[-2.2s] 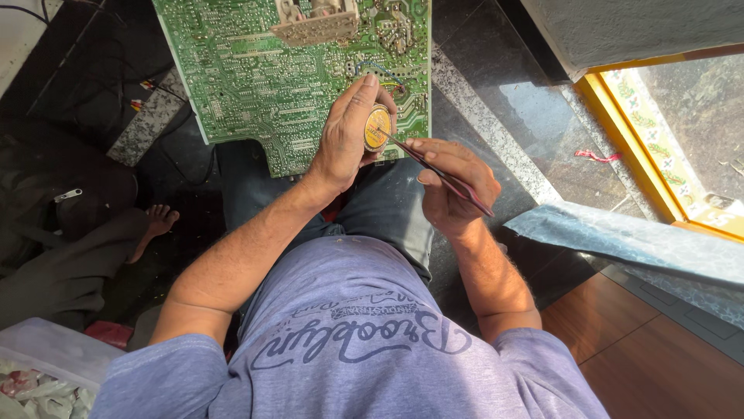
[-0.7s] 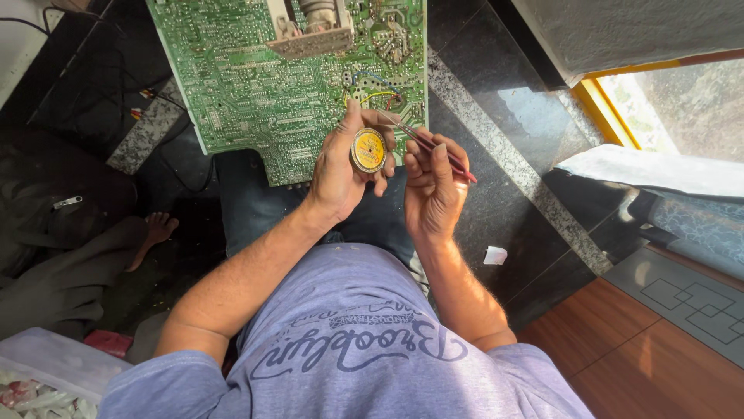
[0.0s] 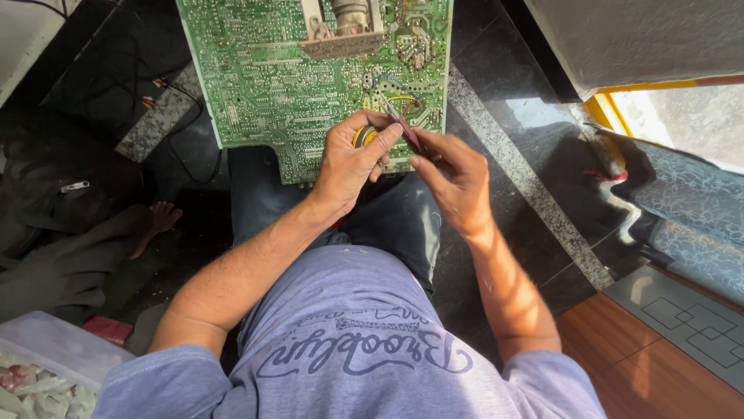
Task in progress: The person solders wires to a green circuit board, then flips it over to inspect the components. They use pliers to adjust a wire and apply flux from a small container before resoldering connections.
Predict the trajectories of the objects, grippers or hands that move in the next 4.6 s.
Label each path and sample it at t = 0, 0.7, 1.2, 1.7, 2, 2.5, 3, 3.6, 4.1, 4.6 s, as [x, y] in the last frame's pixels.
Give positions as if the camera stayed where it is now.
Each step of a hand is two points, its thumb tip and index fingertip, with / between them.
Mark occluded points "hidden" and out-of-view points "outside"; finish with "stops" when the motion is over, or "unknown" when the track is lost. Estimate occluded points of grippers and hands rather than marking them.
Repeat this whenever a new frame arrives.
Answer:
small round yellow flux tin: [366, 139] [210, 136] [153, 85] [184, 97] [189, 99] stops
red-handled tweezers: [406, 127] [408, 61] [405, 56] [414, 59] [402, 60] [401, 60] [405, 62] [417, 48] [412, 52] [410, 61]
left hand: [397, 132]/[397, 130] [238, 114]/[232, 109] [189, 66]/[167, 51] [221, 83]/[190, 51] [222, 86]/[206, 57] stops
right hand: [416, 160]/[419, 133] [419, 73]/[415, 53] [417, 66]/[411, 49] [425, 64]/[421, 52] [423, 68]/[415, 54] [419, 68]/[414, 53] [420, 67]/[416, 54] [427, 55]/[423, 37] [422, 63]/[419, 45] [419, 75]/[419, 57]

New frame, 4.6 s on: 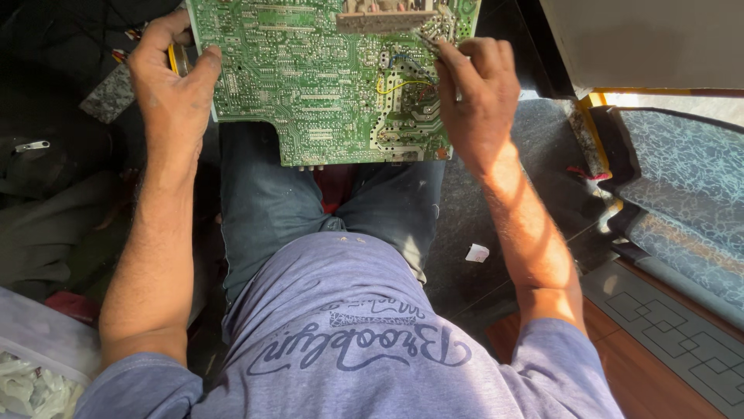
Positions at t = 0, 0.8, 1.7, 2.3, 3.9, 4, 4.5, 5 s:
green circuit board: [330, 58] [337, 47] [337, 47] [337, 47] [337, 47] [337, 47] [353, 35] [370, 30]
small round yellow flux tin: [179, 58] [176, 81] [422, 144] outside hidden hidden outside outside
red-handled tweezers: [429, 43] [391, 78] [461, 159] hidden hidden hidden hidden hidden
green solder wire spool: hidden hidden hidden hidden outside outside [109, 4] hidden
left hand: [215, 55]/[201, 16] [146, 40]/[178, 37] [414, 119]/[440, 126] outside/[197, 16] outside outside outside [187, 18]/[198, 26]
right hand: [437, 60]/[440, 40] [395, 94]/[397, 78] [416, 170]/[464, 124] [534, 4]/outside outside outside [474, 37]/[467, 37] [473, 32]/[461, 57]

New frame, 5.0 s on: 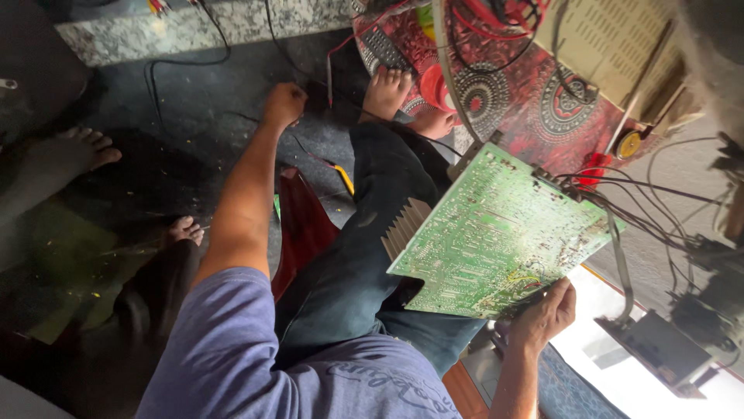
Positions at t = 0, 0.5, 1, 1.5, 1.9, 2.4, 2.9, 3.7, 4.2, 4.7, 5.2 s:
green circuit board: [502, 236] [510, 236] [520, 250] [504, 257] [499, 246] [487, 263] stops
yellow soldering iron: [344, 178] [344, 178] [342, 166] [344, 166] [317, 166] hidden outside outside outside outside outside
left hand: [311, 85]/[316, 94] [295, 91]/[302, 87] [303, 134]/[303, 132] [275, 135]/[277, 136] [257, 165]/[250, 156] [237, 418]/[231, 410] outside outside outside/[548, 411] outside/[550, 412] [509, 409]/[511, 397]
right hand: [568, 282]/[546, 282] [569, 280]/[548, 281] [565, 280]/[552, 269] [566, 286]/[552, 280] [513, 356]/[522, 341] [241, 263]/[320, 192] [266, 220]/[298, 192] outside outside outside [524, 389]/[540, 403]

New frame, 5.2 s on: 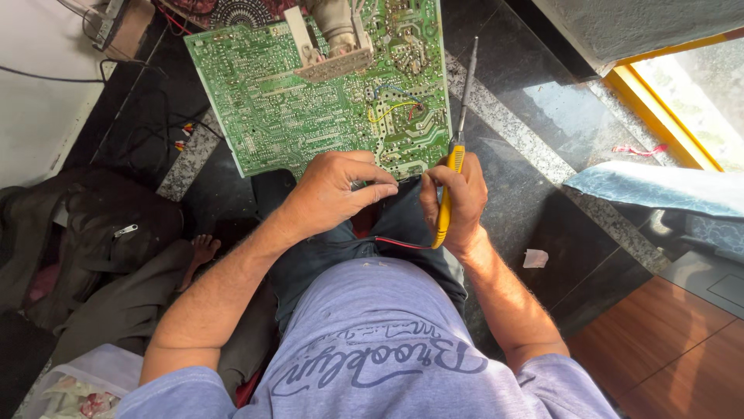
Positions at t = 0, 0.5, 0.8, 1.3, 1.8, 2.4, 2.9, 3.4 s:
yellow soldering iron: [455, 161] [479, 140] [523, 129] [479, 115] [469, 102] [470, 96] [472, 95] [474, 86]
left hand: [390, 194]/[392, 183] [334, 84]/[334, 76] [333, 70]/[330, 52] [345, 66]/[329, 54] [348, 69]/[330, 65] [347, 74]/[333, 63] [348, 65]/[336, 61] [353, 73]/[337, 57]
right hand: [425, 173]/[432, 171] [460, 146]/[479, 124] [515, 173]/[540, 121] [505, 125]/[483, 108] [494, 96]/[473, 95] [495, 86]/[470, 90] [499, 85]/[472, 90] [506, 70]/[478, 83]

